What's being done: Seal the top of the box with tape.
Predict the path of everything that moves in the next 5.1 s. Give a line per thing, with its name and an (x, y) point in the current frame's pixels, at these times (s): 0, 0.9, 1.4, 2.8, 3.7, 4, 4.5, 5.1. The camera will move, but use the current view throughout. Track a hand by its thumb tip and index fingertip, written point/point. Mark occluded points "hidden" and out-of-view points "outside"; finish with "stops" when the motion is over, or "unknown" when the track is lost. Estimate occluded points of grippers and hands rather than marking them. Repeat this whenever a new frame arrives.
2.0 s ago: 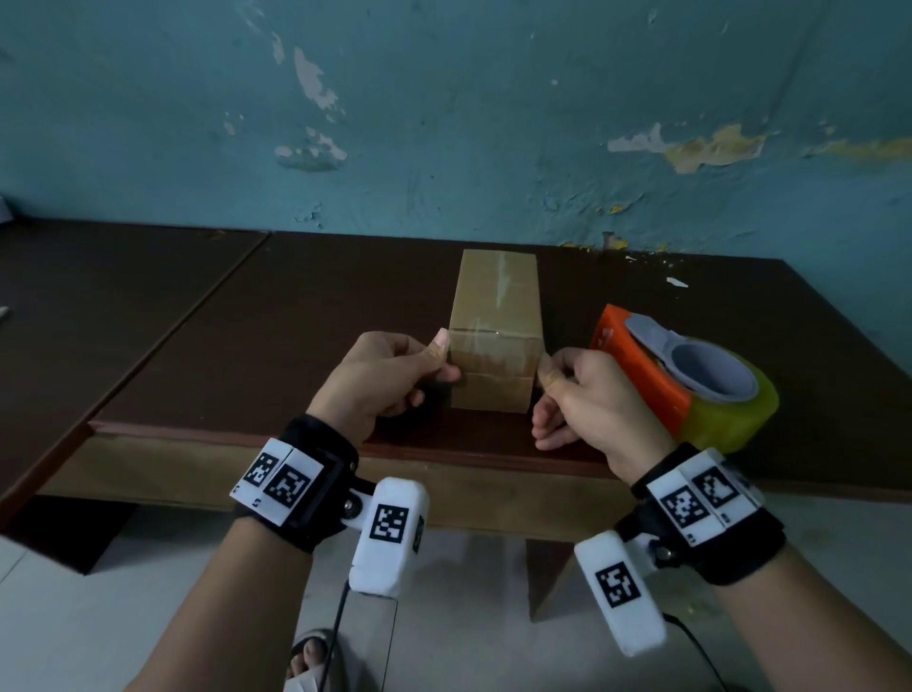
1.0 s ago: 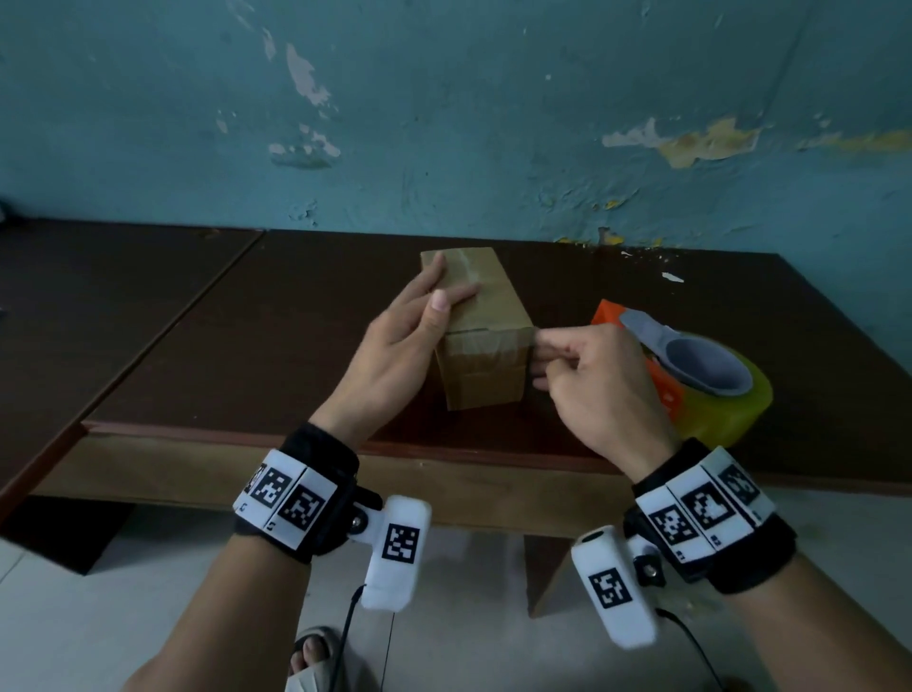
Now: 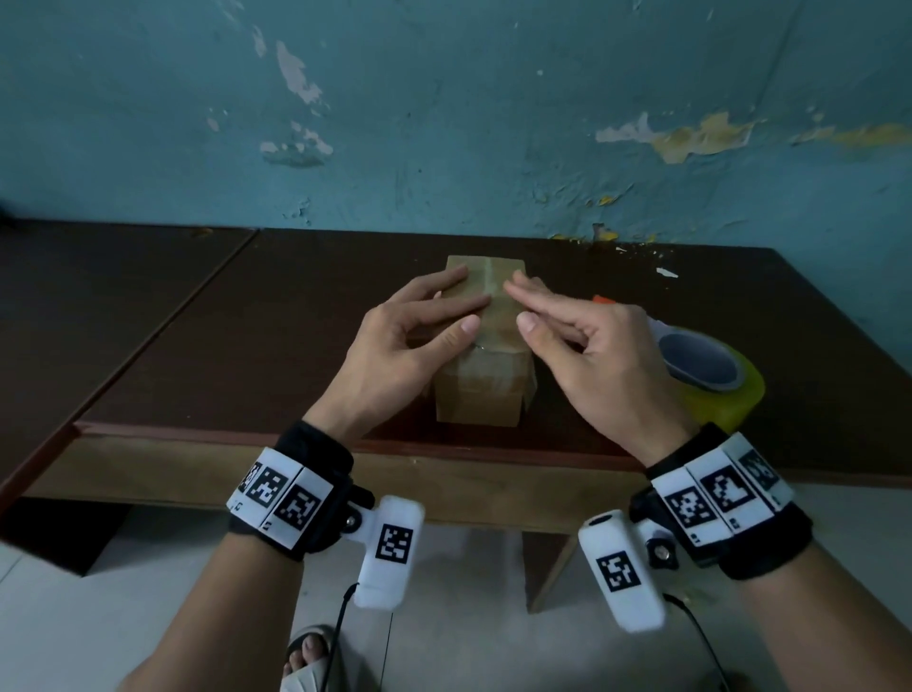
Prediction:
left hand: (471, 320)/(486, 297) (452, 315)/(476, 322) (446, 311)/(474, 330) (451, 356)/(474, 322) (427, 367)/(451, 309) (433, 366)/(448, 306) (445, 370)/(456, 316) (463, 378)/(458, 311)
right hand: (525, 321)/(514, 284) (510, 352)/(495, 327) (510, 365)/(493, 326) (500, 370)/(494, 320) (500, 365)/(493, 318) stops

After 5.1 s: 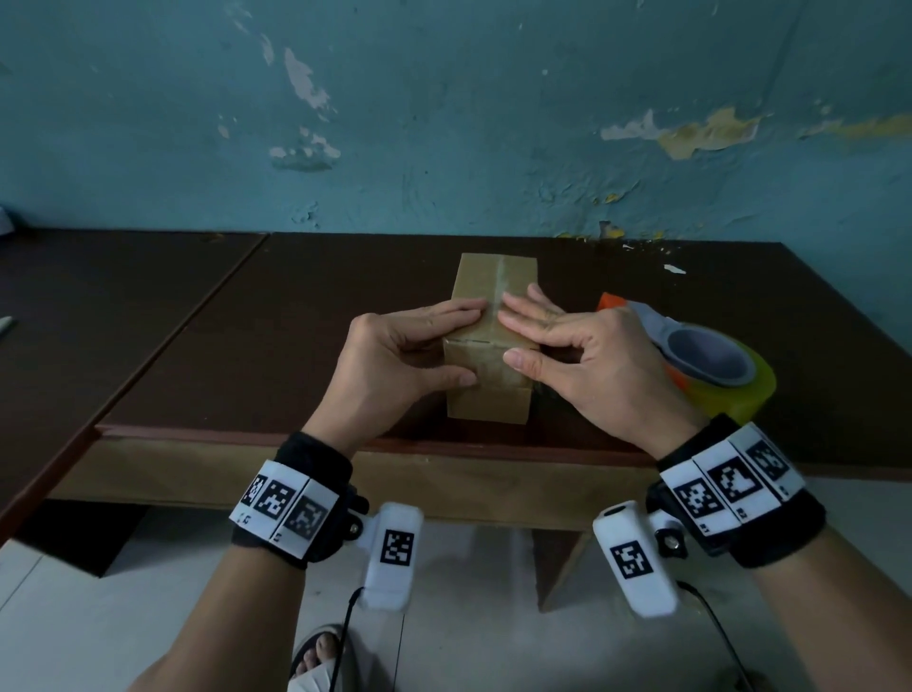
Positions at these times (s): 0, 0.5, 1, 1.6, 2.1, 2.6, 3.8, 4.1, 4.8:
small brown cardboard box: (493, 338) (492, 338) (492, 338) (487, 340) (487, 339) (488, 338) (488, 335) (488, 332) (467, 335)
left hand: (474, 377)/(468, 311) (462, 353)/(462, 311) (467, 361)/(464, 313) (466, 360)/(461, 313) (468, 360)/(461, 314) (469, 359)/(462, 313) (492, 334)/(477, 313) (533, 357)/(470, 304) (368, 276)/(388, 286)
right hand: (511, 360)/(505, 312) (568, 387)/(502, 315) (543, 366)/(502, 312) (517, 379)/(497, 312) (506, 382)/(502, 313) (501, 388)/(502, 312) (495, 352)/(497, 310) (536, 339)/(509, 319) (509, 377)/(538, 256)

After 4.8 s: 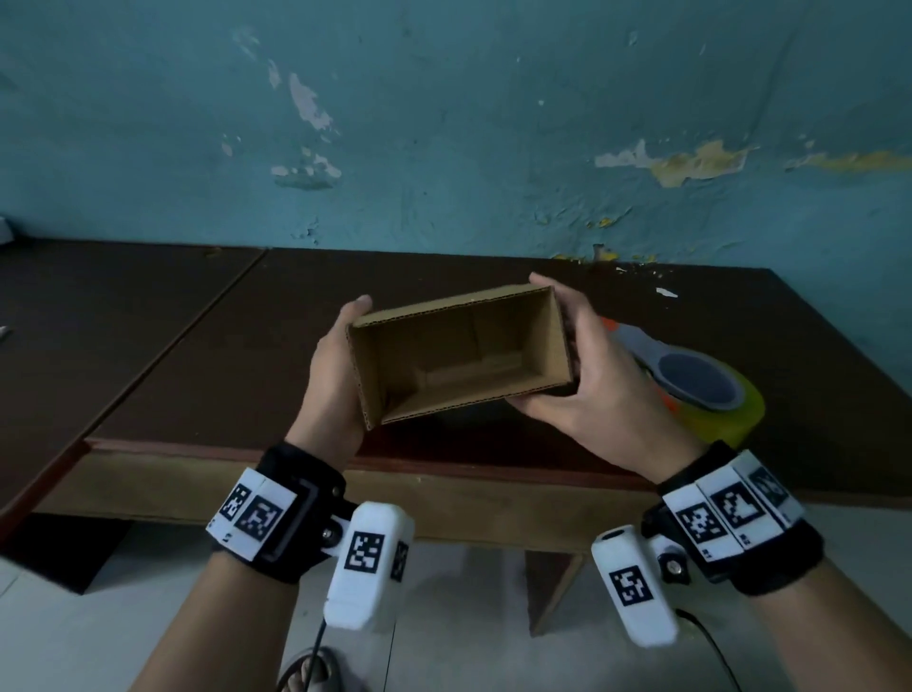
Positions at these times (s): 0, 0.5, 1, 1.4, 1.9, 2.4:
small brown cardboard box: (462, 355) (477, 344) (471, 378) (474, 383) (486, 389) (482, 388)
left hand: (365, 295)/(384, 305) (350, 279)/(410, 308) (393, 279)/(448, 333) (403, 284)/(442, 336) (410, 283)/(448, 325) (365, 274)/(423, 306)
right hand: (502, 398)/(532, 279) (508, 397)/(542, 315) (497, 409)/(519, 329) (511, 368)/(536, 292) (524, 373)/(536, 319) (543, 345)/(549, 305)

